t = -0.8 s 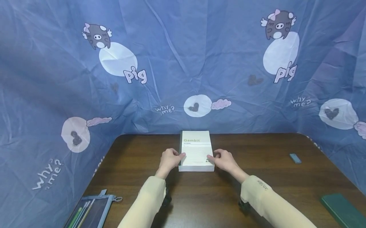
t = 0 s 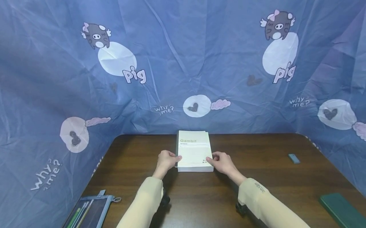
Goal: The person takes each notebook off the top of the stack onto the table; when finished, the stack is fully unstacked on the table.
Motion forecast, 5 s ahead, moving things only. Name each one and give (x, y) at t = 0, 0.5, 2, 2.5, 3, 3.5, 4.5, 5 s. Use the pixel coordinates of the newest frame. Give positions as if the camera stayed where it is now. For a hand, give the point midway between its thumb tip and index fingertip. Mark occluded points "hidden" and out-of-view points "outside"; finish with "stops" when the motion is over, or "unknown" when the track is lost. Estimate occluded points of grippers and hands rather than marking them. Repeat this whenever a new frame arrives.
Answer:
cream notebook with grey spine: (193, 149) (174, 146) (159, 154) stops
left hand: (176, 155) (159, 153) (143, 161) (142, 162) (144, 156) (170, 152) (178, 157) (177, 158)

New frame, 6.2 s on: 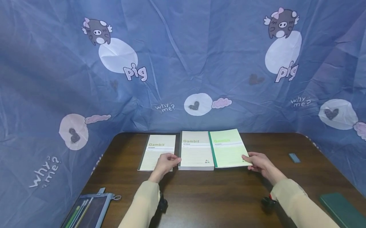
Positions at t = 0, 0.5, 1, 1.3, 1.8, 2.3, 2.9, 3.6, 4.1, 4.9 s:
cream notebook with grey spine: (196, 149) (196, 149) (196, 149) (196, 149) (196, 149) (196, 149) (196, 149) (198, 149) (204, 149) (246, 147)
right hand: (238, 154) (239, 157) (241, 161) (241, 161) (241, 157) (219, 152) (206, 156) (208, 159) (216, 154) (257, 152)

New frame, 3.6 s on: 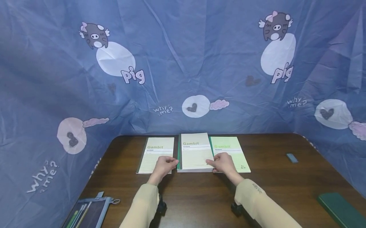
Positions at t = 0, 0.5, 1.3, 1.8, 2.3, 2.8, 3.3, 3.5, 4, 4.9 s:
cream notebook with grey spine: (196, 151) (202, 150) (244, 148) (261, 151) (262, 155) stops
right hand: (207, 160) (215, 155) (255, 153) (275, 155) (278, 158) (278, 164) (277, 165) (278, 165) (262, 157) (208, 149)

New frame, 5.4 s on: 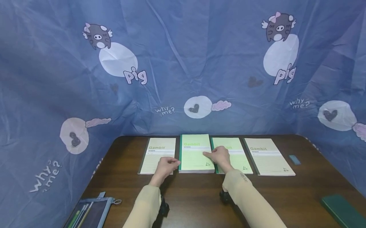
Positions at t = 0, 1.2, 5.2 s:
light green notebook with green spine: (196, 152) (208, 151) hidden
right hand: (205, 153) (217, 148) unknown

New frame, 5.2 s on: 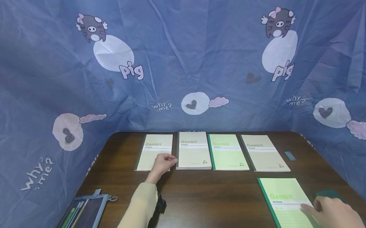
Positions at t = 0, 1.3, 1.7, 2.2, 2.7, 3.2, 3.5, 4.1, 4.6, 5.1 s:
cream notebook with grey spine: (193, 149) (193, 149) (193, 149) (194, 150) (195, 150) (202, 152) (211, 154) (227, 171) (244, 189) (246, 200)

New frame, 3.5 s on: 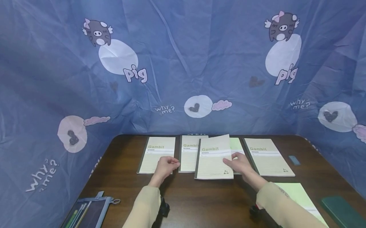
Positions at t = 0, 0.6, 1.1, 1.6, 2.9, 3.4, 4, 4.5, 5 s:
cream notebook with grey spine: (214, 157) (230, 175) (247, 193) (249, 204) (246, 209) stops
right hand: (223, 158) (237, 172) (253, 191) (258, 203) (260, 214) (260, 213) (254, 200) (238, 170) (222, 155)

